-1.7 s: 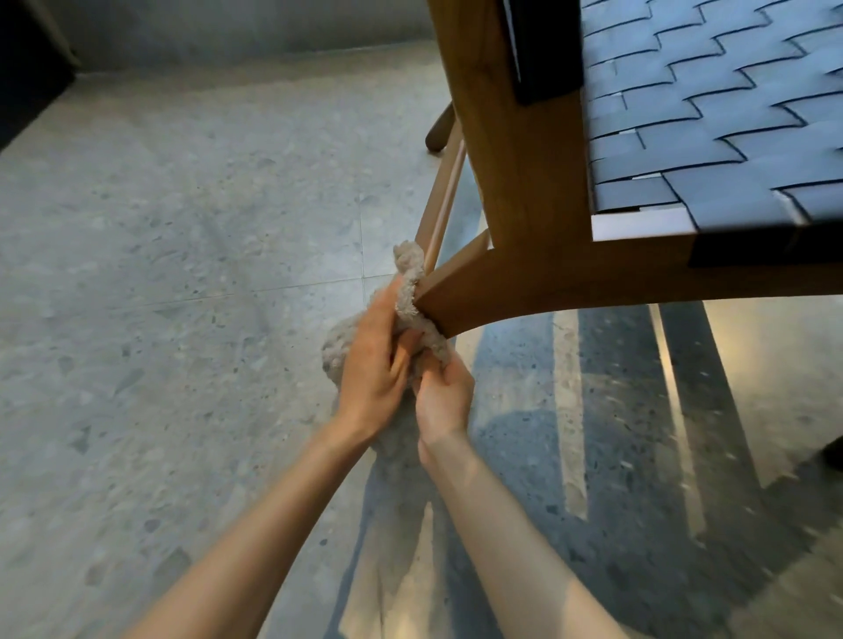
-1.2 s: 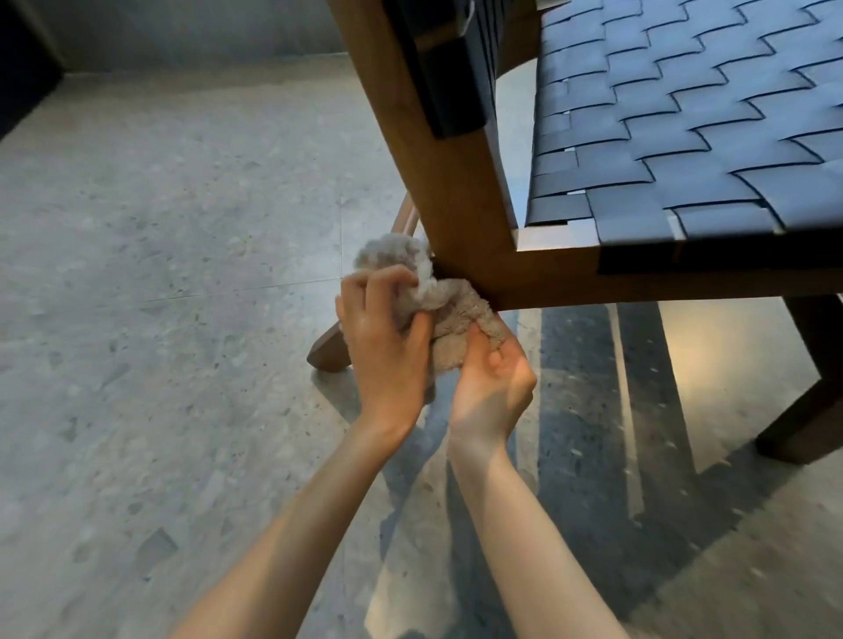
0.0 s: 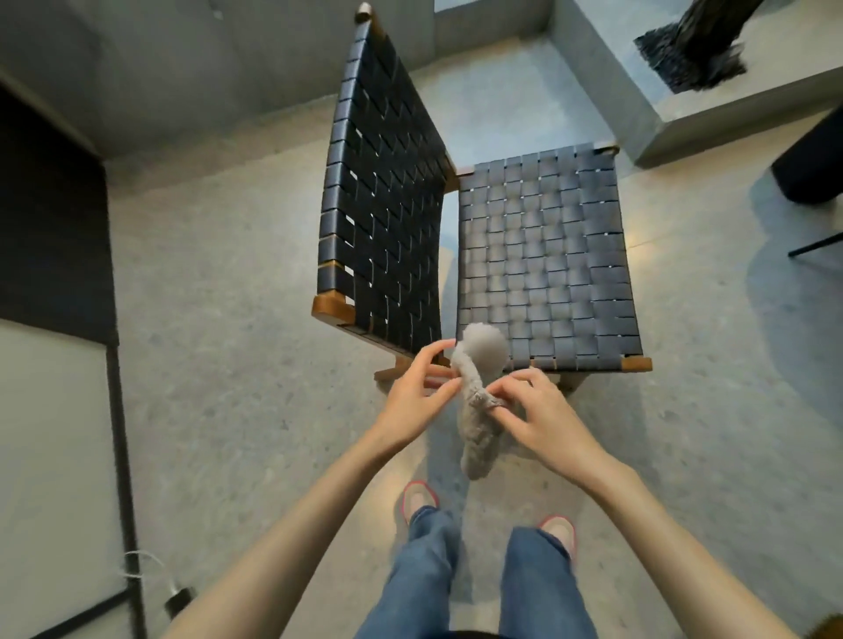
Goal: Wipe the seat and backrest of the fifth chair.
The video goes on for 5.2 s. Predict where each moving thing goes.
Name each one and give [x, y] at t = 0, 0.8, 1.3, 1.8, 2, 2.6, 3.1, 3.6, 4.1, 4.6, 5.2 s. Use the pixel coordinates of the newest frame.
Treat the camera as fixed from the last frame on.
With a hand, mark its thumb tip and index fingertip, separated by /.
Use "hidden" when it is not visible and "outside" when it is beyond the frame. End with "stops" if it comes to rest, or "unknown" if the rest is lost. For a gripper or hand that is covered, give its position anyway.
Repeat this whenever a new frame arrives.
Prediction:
grey fluffy cleaning cloth: [479, 395] [432, 250] [358, 250] [383, 252] [348, 263] [398, 296] [357, 252] [414, 292] [362, 242] [380, 229] [413, 267]
left hand: [462, 380]/[459, 344] [423, 242]/[419, 215] [320, 203]/[314, 186] [334, 200]/[326, 176] [336, 198]/[329, 174] [343, 205]/[330, 178] [340, 204]/[329, 178] [344, 208]/[331, 180] [331, 200]/[329, 180] [357, 177]/[346, 144] [354, 174]/[344, 134]
right hand: [486, 410]/[478, 402] [451, 254]/[448, 224] [346, 245]/[372, 218] [366, 255]/[386, 235] [354, 247]/[356, 231] [404, 279]/[407, 286] [346, 256]/[356, 232] [411, 286]/[415, 296] [352, 248]/[368, 224] [375, 221]/[382, 205] [404, 261]/[406, 264]

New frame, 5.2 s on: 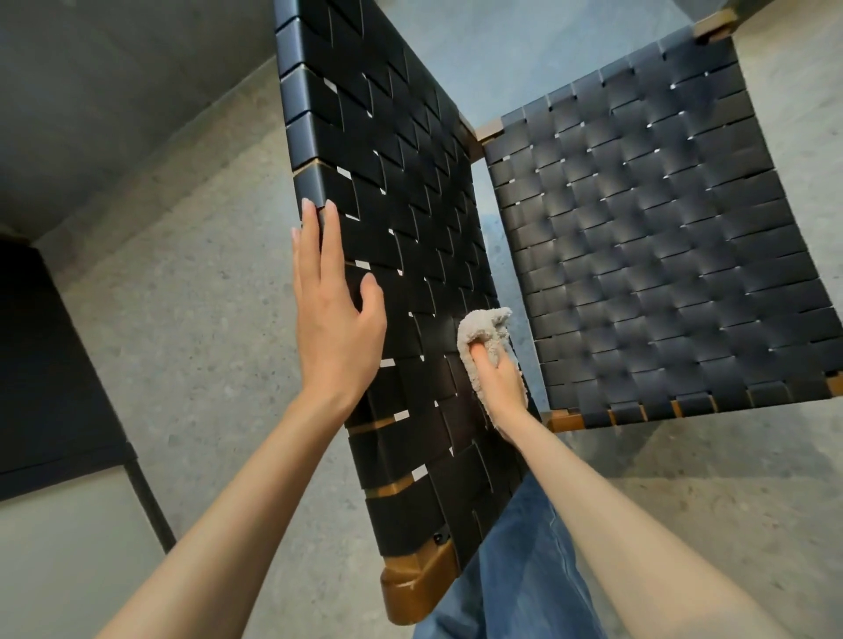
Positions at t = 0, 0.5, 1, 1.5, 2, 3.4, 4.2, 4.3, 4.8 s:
grey fluffy cleaning cloth: [483, 340] [342, 214] [464, 254] [416, 236] [377, 122] [370, 64] [354, 40] outside [393, 46]
left hand: [366, 266]/[323, 198] [294, 221]/[257, 159] [348, 185]/[310, 107] [338, 176]/[309, 115] [311, 90]/[284, 41] [302, 22]/outside stops
right hand: [470, 340]/[468, 333] [317, 243]/[346, 176] [452, 254]/[463, 249] [403, 249]/[420, 206] [356, 142]/[382, 88] [353, 69]/[381, 50] [339, 52]/[358, 24] [315, 3]/outside [378, 46]/[390, 43]

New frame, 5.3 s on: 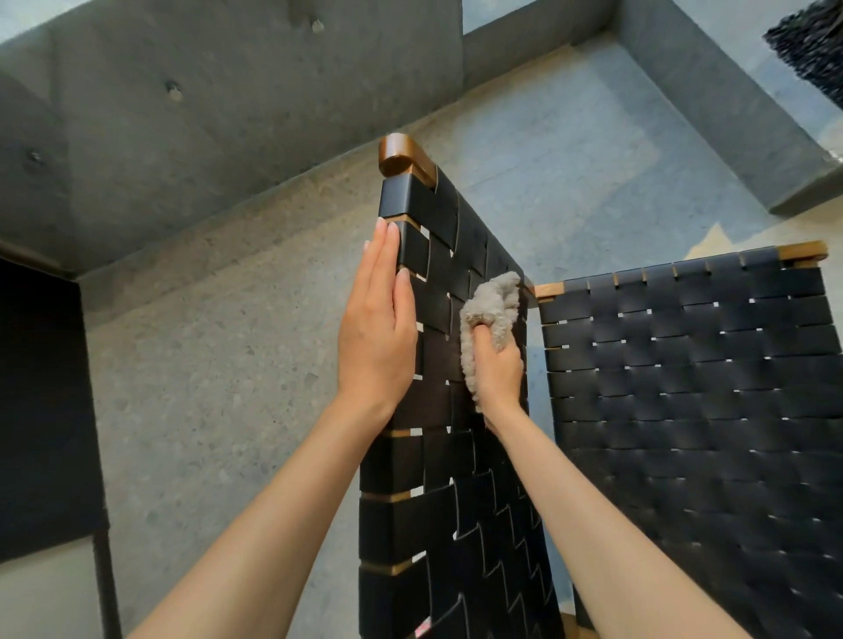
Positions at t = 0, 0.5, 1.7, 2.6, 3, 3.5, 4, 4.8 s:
grey fluffy cleaning cloth: [489, 316] [457, 445] outside [527, 441] [523, 469] [524, 481] [521, 521] [553, 597]
left hand: [403, 270]/[389, 221] [407, 410]/[382, 345] outside [495, 609]/[501, 542] [499, 617]/[509, 545] [513, 615]/[522, 545] [518, 612]/[519, 543] [521, 613]/[524, 544]
right hand: [474, 322]/[484, 312] [435, 471]/[450, 419] outside [533, 434]/[534, 412] [520, 480]/[525, 462] [515, 485]/[529, 449] [520, 513]/[524, 468] [558, 608]/[552, 584]

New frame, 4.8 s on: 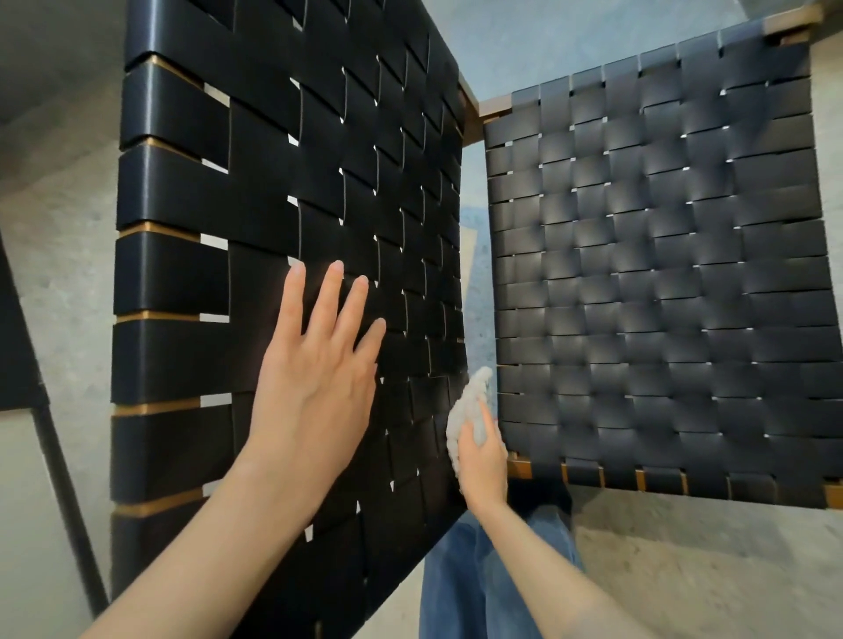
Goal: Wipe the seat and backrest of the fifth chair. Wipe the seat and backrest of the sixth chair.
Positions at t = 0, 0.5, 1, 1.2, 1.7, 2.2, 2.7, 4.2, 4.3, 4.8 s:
grey fluffy cleaning cloth: [466, 411] [448, 327] [435, 129] [435, 136] [418, 294] [379, 538] outside outside outside outside
left hand: [385, 362]/[396, 294] [383, 266]/[396, 204] [368, 136]/[380, 74] [367, 135]/[380, 75] [357, 208]/[366, 155] [257, 475]/[295, 405] outside outside outside outside
right hand: [469, 418]/[469, 402] [441, 319]/[450, 295] [442, 99]/[455, 89] [439, 106]/[447, 94] [416, 301]/[411, 263] [367, 495]/[381, 477] outside unknown

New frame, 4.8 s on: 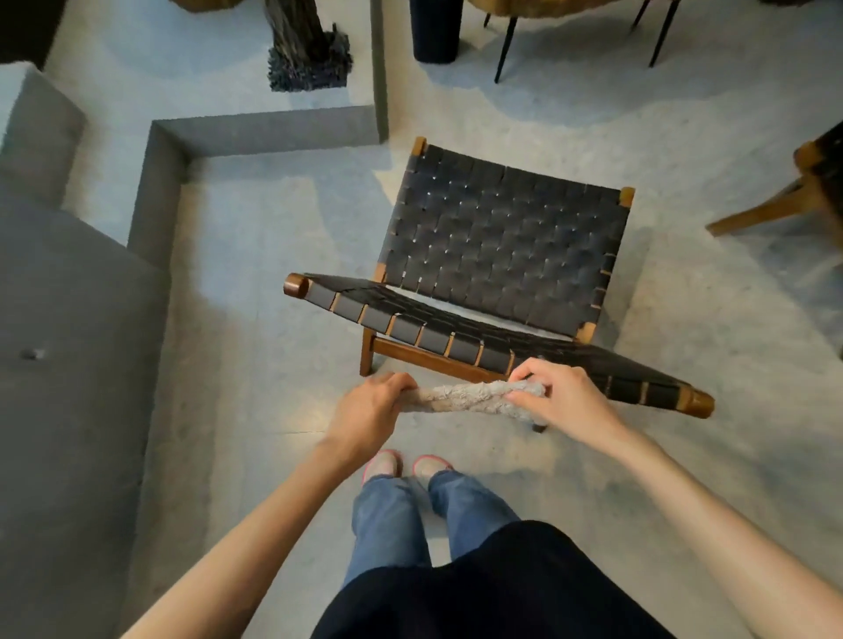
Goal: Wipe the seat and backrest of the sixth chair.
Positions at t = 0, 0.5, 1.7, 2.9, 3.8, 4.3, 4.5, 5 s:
grey fluffy cleaning cloth: [468, 398] [457, 428] [487, 379] [471, 388] [460, 380] [472, 374] [472, 388] [474, 377]
left hand: [409, 395]/[415, 380] [405, 415]/[427, 388] [474, 351]/[474, 349] [428, 371]/[434, 353] [432, 361]/[434, 355] [440, 347]/[440, 350] [445, 354]/[441, 356] [469, 382]/[472, 361]
right hand: [502, 396]/[507, 388] [481, 443]/[488, 442] [518, 372]/[522, 365] [508, 386]/[509, 388] [492, 382]/[497, 368] [516, 377]/[519, 379] [513, 380]/[519, 381] [478, 378]/[485, 362]

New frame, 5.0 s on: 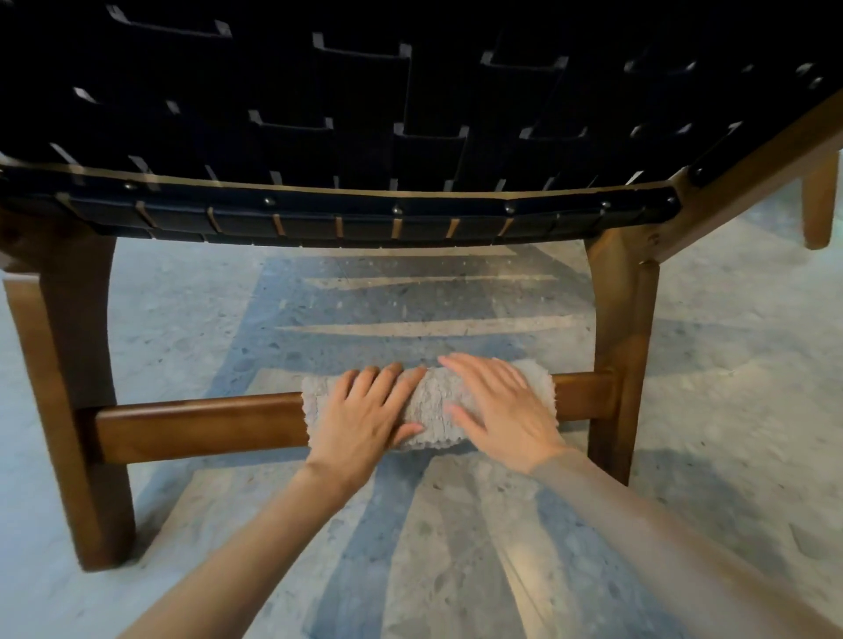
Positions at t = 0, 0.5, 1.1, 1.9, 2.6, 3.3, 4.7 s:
grey fluffy cleaning cloth: [432, 406] [504, 401] [487, 403] [217, 423] [519, 400] [553, 380] hidden
left hand: [424, 423]/[410, 372] [501, 434]/[479, 372] [464, 437]/[458, 373] [218, 434]/[176, 394] [506, 415]/[499, 364] [495, 393]/[530, 357] unknown
right hand: [444, 401]/[442, 355] [533, 452]/[529, 380] [508, 410]/[500, 358] [245, 457]/[234, 390] [534, 428]/[532, 373] [608, 406]/[570, 357] unknown

